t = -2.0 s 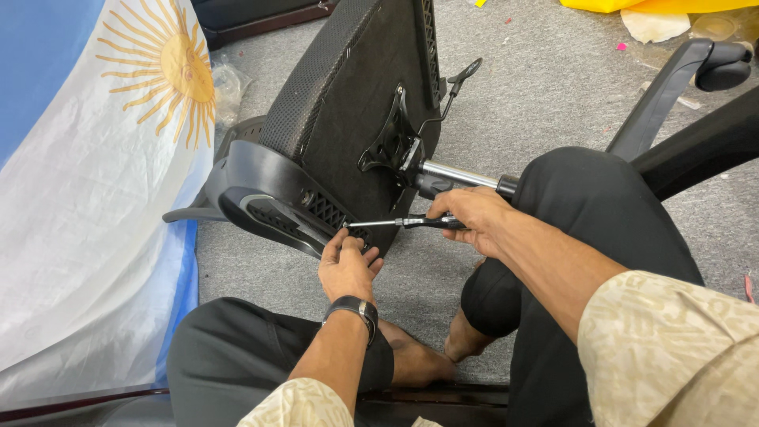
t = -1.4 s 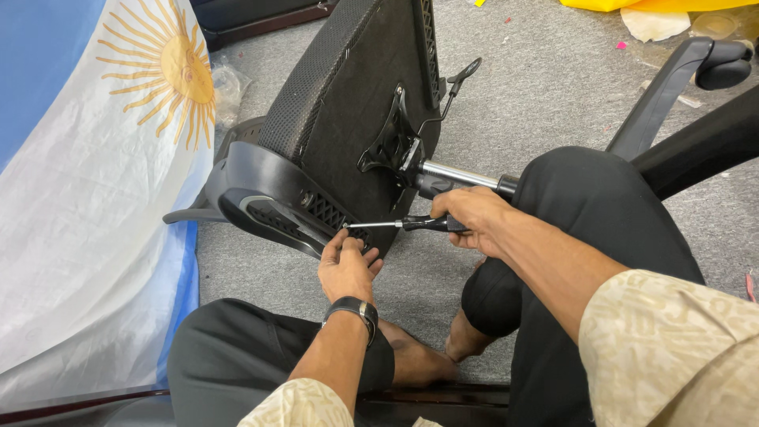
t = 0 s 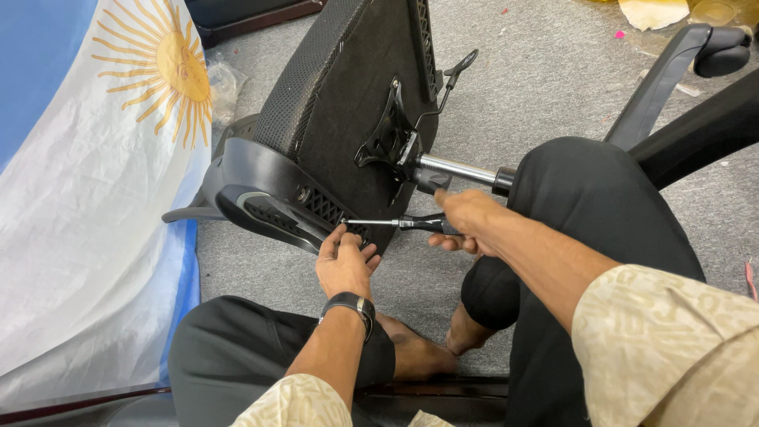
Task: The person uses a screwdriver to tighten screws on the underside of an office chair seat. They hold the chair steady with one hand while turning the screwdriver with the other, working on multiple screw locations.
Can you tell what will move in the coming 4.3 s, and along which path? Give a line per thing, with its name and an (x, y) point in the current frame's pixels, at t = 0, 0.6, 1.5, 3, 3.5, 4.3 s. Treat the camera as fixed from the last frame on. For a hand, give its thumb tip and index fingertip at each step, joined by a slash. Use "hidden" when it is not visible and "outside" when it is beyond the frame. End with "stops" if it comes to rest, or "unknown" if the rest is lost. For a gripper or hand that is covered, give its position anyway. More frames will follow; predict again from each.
right hand: (440, 198)/(447, 219) (437, 213)/(435, 227) (419, 216)/(426, 228) (430, 199)/(430, 214) (429, 216)/(431, 228) (430, 211)/(441, 220)

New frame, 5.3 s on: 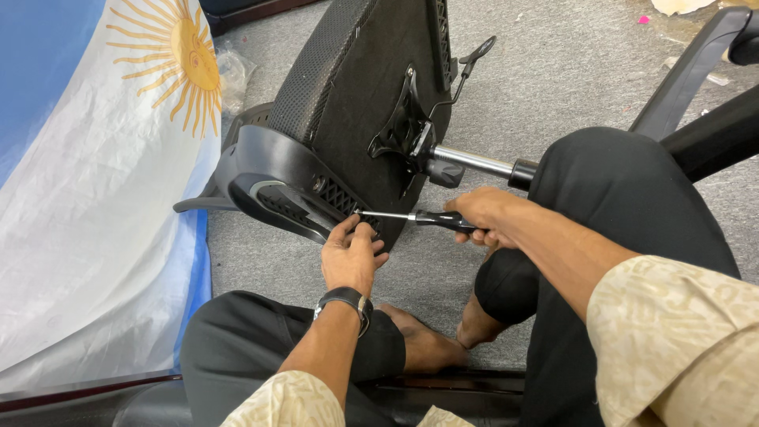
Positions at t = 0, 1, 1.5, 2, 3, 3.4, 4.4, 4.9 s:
black-handled screwdriver: (425, 218) (422, 211) (424, 213) (426, 224) (424, 221) (426, 221) (424, 234) (427, 232)
black plastic chair armrest: (285, 181) (285, 181) (282, 183) (277, 182) (273, 180) (280, 174) (294, 177) (306, 182)
left hand: (365, 228)/(357, 217) (363, 225)/(358, 221) (352, 212)/(365, 217) (354, 211)/(363, 215) (351, 224)/(341, 234) (354, 229)/(345, 220) (349, 205)/(351, 196) (382, 238)/(385, 217)
right hand: (450, 206)/(453, 229) (440, 207)/(446, 207) (431, 209)/(449, 213) (431, 217)/(445, 232) (431, 231)/(433, 224) (432, 229)/(437, 229) (436, 235)/(448, 252) (437, 236)/(444, 254)

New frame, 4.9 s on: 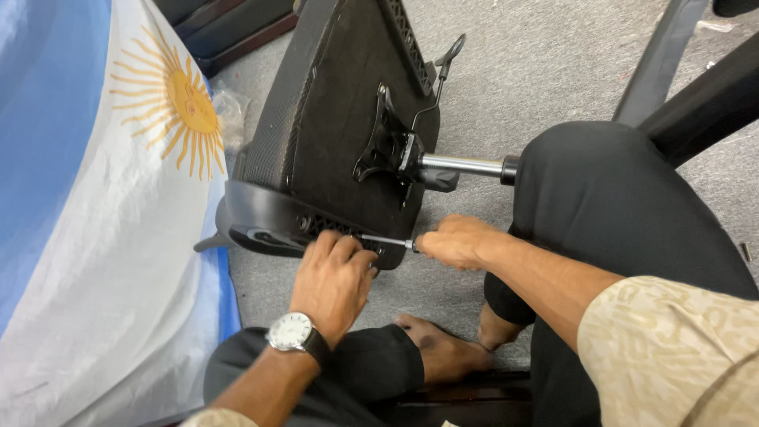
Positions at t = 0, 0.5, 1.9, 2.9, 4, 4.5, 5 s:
black-handled screwdriver: (415, 244) (412, 232) (411, 231) (414, 245) (408, 241) (402, 235) (406, 238)
black plastic chair armrest: (280, 222) (279, 214) (275, 216) (264, 218) stops
left hand: (364, 262)/(365, 240) (345, 234)/(346, 240) (378, 242)/(344, 239) (376, 235)/(384, 237) (367, 234)/(374, 231) (366, 221)/(377, 230) (353, 239)/(357, 240)
right hand: (425, 247)/(436, 263) (421, 240)/(422, 236) (426, 241)/(424, 231) (423, 246)/(428, 247) (425, 238)/(434, 242) (418, 252)/(413, 229) (425, 261)/(427, 238)

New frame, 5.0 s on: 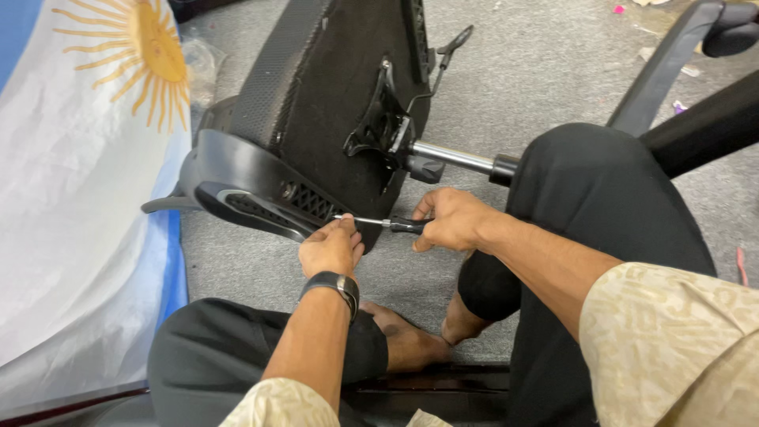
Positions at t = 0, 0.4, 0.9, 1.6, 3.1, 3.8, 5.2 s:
left hand: (347, 218)/(349, 220) (336, 230)/(301, 208) (335, 236)/(305, 210) (322, 207)/(309, 232) (328, 190)/(311, 213) stops
right hand: (417, 249)/(421, 226) (414, 237)/(419, 227) (422, 235)/(420, 214) (405, 227)/(406, 216) (404, 229)/(409, 220) (413, 235)/(414, 222) (399, 236)/(392, 216)

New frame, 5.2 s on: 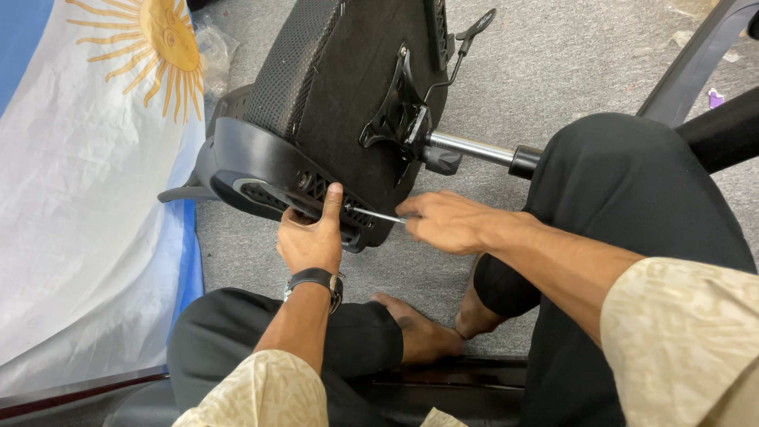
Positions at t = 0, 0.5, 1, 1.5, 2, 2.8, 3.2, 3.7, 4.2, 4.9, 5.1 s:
black-handled screwdriver: (407, 221) (420, 218) (414, 238) (420, 229) (419, 213) (418, 227) (417, 236) (409, 217) (420, 220) (418, 217) (414, 217)
right hand: (410, 230)/(402, 210) (418, 239)/(416, 212) (406, 249)/(391, 214) (402, 222)/(408, 243) (415, 232)/(428, 205) (410, 245)/(434, 254) (414, 261)/(427, 236) (400, 226)/(440, 252) (401, 246)/(424, 213) (406, 241)/(426, 224) (398, 236)/(441, 242)

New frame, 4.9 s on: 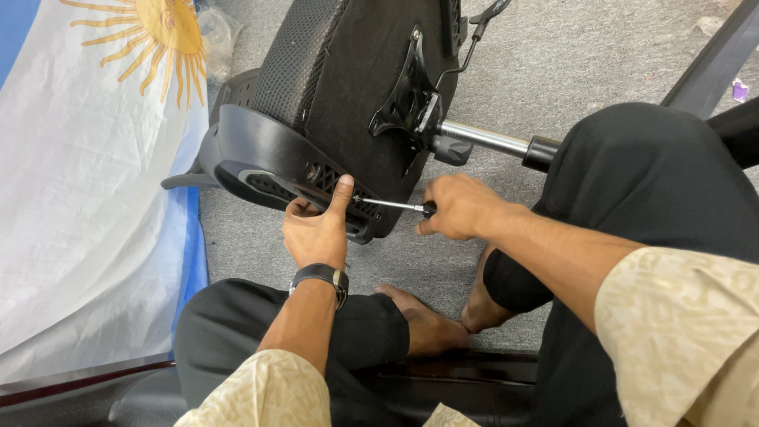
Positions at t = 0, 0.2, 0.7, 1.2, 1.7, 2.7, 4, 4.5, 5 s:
black-handled screwdriver: (427, 209) (423, 209) (425, 222) (416, 211) (423, 220) (398, 224) (399, 211) (395, 217) (404, 217)
left hand: (348, 179)/(323, 199) (348, 179)/(323, 199) (349, 180)/(326, 200) (350, 184)/(328, 205) (349, 198)/(326, 208) (359, 186)/(326, 204) (360, 181)/(327, 199) (361, 181)/(329, 198) (358, 193)/(332, 202)
right hand: (415, 234)/(435, 217) (407, 229)/(451, 235) (421, 247)/(425, 207) (410, 207)/(416, 211) (423, 242)/(423, 212) (362, 197)/(359, 219) (364, 196)/(364, 208) (372, 188)/(364, 209) (372, 202)/(369, 214)

